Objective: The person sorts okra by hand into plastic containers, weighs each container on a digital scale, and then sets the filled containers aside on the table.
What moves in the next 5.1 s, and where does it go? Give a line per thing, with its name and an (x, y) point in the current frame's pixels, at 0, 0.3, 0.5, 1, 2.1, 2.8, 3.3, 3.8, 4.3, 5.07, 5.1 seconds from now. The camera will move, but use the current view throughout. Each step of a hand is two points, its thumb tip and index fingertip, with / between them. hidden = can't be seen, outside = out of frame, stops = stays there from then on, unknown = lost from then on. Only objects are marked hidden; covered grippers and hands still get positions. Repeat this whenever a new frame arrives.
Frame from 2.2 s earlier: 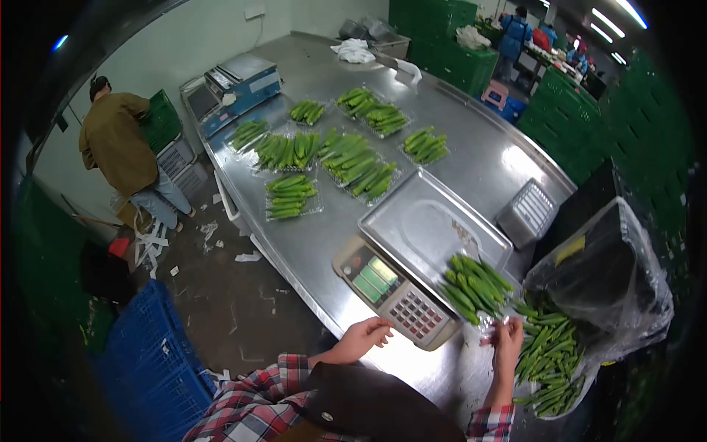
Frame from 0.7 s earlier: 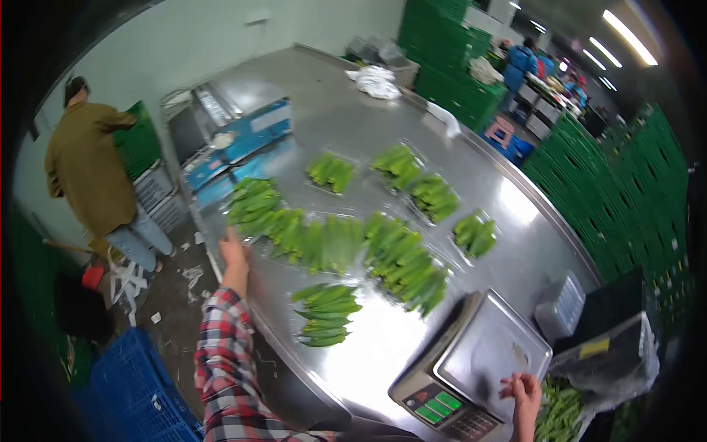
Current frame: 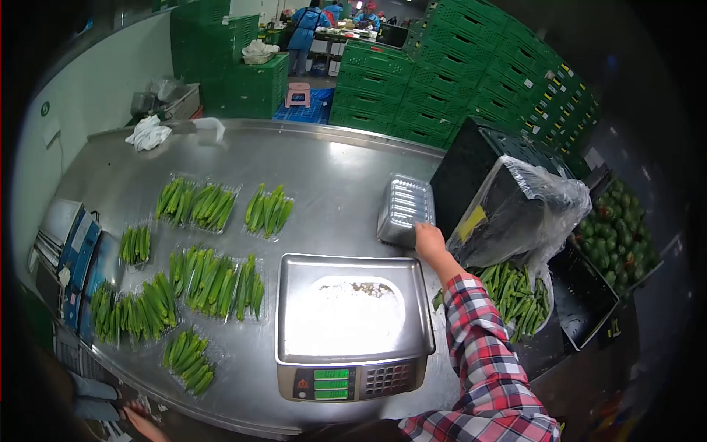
clear plastic tray: (407, 206) (410, 210) (412, 211) (456, 250) (472, 373) (458, 380) stops
handful of okra pods: hidden hidden hidden hidden hidden hidden (501, 364) (510, 356) (516, 340) (504, 347) (504, 348)
left hand: (125, 405)/(127, 399) (161, 440)/(164, 433) outside/(176, 436) (228, 418)/(223, 400) (513, 372)/(511, 366) (535, 354)/(534, 355) (526, 346)/(526, 348) (537, 342)/(535, 339) (540, 330)/(536, 324) (531, 338)/(526, 334) (531, 339)/(526, 334)
right hand: (421, 232)/(418, 228) (417, 237)/(414, 234) (419, 237)/(415, 233) (475, 291)/(477, 286) (537, 304)/(539, 307) (532, 309)/(534, 308) (541, 326)/(543, 329) (540, 303)/(540, 304) (544, 314)/(542, 314) (529, 306)/(528, 303) (529, 307)/(528, 303)

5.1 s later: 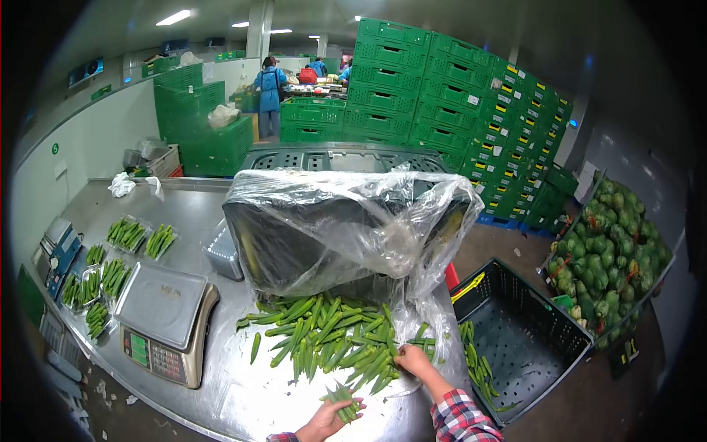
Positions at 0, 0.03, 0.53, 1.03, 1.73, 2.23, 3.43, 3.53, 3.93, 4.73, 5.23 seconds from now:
clear plastic tray: (254, 411) (254, 411) (254, 411) (254, 411) (254, 411) (254, 411) (266, 418) (267, 417) stops
handful of okra pods: (344, 402) (344, 403) (350, 406) (352, 412) (356, 406) (311, 413) (272, 420) stops
left hand: (349, 398)/(351, 391) (348, 399)/(351, 392) (353, 402)/(357, 394) (355, 408)/(363, 402) (356, 398)/(363, 390) (319, 419)/(323, 409) (237, 425)/(224, 400) (237, 426)/(223, 401) (262, 423)/(262, 403) (267, 418)/(263, 405) (319, 419)/(320, 412)
right hand: (395, 358)/(400, 353) (394, 359)/(400, 353) (423, 370)/(433, 374) (452, 388)/(454, 390) (398, 387)/(399, 386) (418, 354)/(419, 335) (270, 422)/(265, 405) (268, 415)/(266, 398) (414, 353)/(414, 349) (469, 336)/(470, 335) (422, 323)/(426, 321)

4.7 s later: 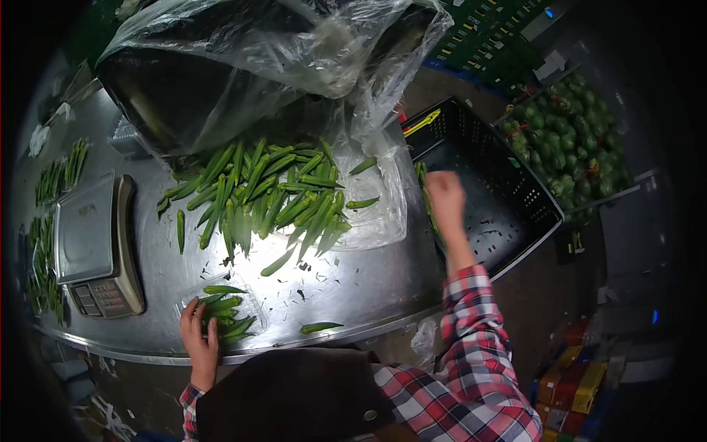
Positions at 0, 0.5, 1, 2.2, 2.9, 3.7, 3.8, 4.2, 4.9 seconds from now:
green okra pod: (363, 166) (370, 161) (289, 313) (211, 296) hidden hidden hidden hidden hidden
green okra pod: hidden hidden hidden (337, 205) (337, 205) (344, 257) (289, 287) hidden hidden
green okra pod: hidden hidden hidden (320, 249) (320, 249) (320, 249) (320, 249) (320, 249) (228, 291)
left hand: (212, 322)/(202, 307) (264, 310)/(263, 299) (293, 302)/(300, 294) (219, 312)/(202, 285) (216, 337)/(185, 303) (192, 315)/(187, 298) (182, 316)/(176, 301) (200, 333)/(179, 315) (191, 334)/(177, 320)
right hand: (433, 180)/(433, 178) (373, 159)/(378, 157) (334, 232)/(319, 199) (349, 226)/(352, 216) (220, 315)/(212, 303) (353, 271)/(355, 263) (300, 295)/(299, 284) (275, 292)/(277, 282) (249, 294)/(246, 283)

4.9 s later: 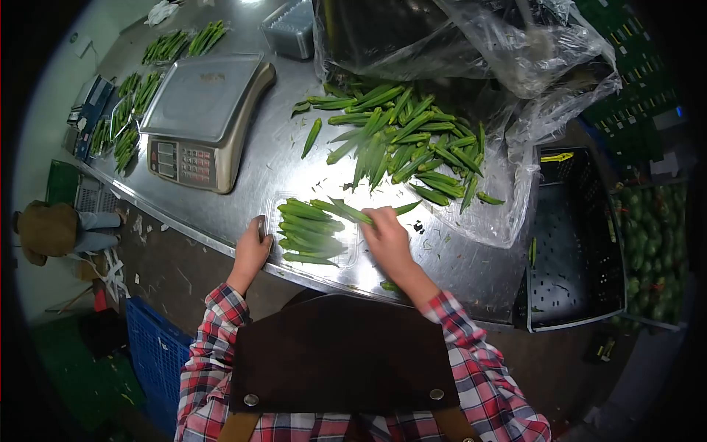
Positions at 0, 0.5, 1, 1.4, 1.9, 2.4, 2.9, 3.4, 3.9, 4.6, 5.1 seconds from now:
clear plastic tray: (309, 231) (312, 231) (245, 148) (205, 107) (205, 107) (205, 107) (205, 107) (205, 107) (205, 107) (170, 174) (109, 171)
handful of okra pods: (308, 240) (310, 239) (245, 159) (203, 115) (203, 115) (203, 115) (203, 115) (203, 115) (203, 115) (169, 183) (111, 174)
green okra pod: (351, 212) (333, 210) hidden hidden hidden hidden hidden hidden hidden hidden hidden
green okra pod: hidden hidden hidden hidden (265, 99) (210, 88) (222, 90) (225, 91) (225, 91) hidden hidden
left hand: (269, 237)/(262, 217) (268, 237)/(263, 218) (184, 188)/(192, 175) (197, 213)/(208, 211) (207, 222)/(217, 220) (201, 218)/(211, 216) (201, 217)/(211, 215) (200, 216)/(210, 214) (197, 216)/(208, 213) (131, 194)/(145, 186) (94, 198)/(98, 190)
right hand: (364, 225)/(367, 214) (352, 253)/(361, 248) (293, 163)/(298, 162) (255, 113)/(262, 119) (266, 90)/(273, 92) (223, 80)/(231, 77) (233, 93)/(240, 101) (232, 92)/(251, 96) (234, 121)/(242, 129) (182, 176)/(187, 176) (138, 161)/(143, 161)

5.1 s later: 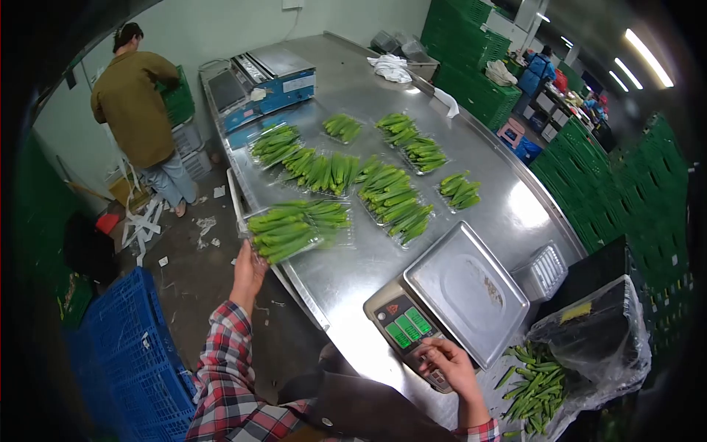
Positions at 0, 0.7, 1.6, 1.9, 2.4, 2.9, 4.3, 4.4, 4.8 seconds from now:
clear plastic tray: (546, 269) (546, 268) (471, 415) (469, 418) (463, 410) (458, 410) (440, 412) stops
large clear plastic liner bag: (597, 343) (597, 343) (597, 343) (597, 343) (597, 350) (601, 376) (584, 379) stops
left hand: (245, 241)/(258, 237) (228, 249)/(238, 249) (457, 412)/(473, 407) (461, 431)/(476, 425) (456, 436)/(464, 426) (460, 429)/(465, 420) outside stops
right hand: (432, 351)/(424, 344) (532, 281)/(534, 277) outside outside/(491, 437) (575, 369)/(578, 367) (639, 376)/(633, 375) outside outside outside

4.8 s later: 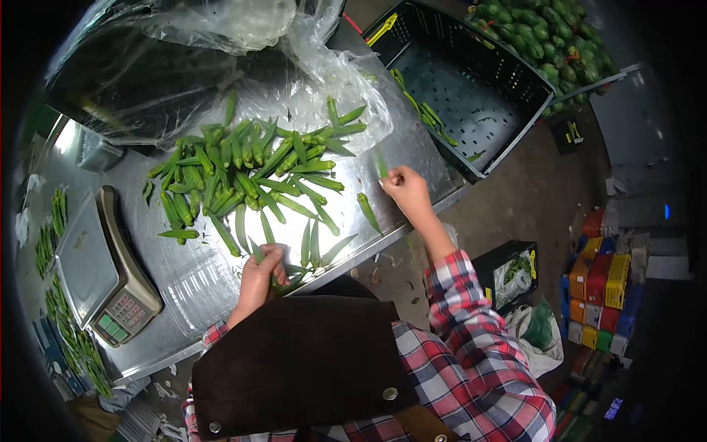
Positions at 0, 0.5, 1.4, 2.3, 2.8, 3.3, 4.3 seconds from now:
handful of okra pods: (263, 263) (289, 272) (281, 272) (284, 258) (233, 273) (206, 307) (193, 307)
handful of okra pods: hidden hidden hidden hidden (281, 268) (257, 276) (227, 298)
left hand: (278, 251)/(283, 250) (283, 253)/(298, 246) (275, 266)/(288, 248) (270, 253)/(286, 239) (237, 287)/(232, 261) (209, 325)/(187, 288) (225, 278)/(245, 264)
right hand: (383, 186)/(388, 181) (358, 217)/(372, 207) (314, 223)/(330, 219) (326, 223)/(335, 217) (342, 193)/(343, 182) (265, 270)/(264, 256) (314, 243)/(319, 246)

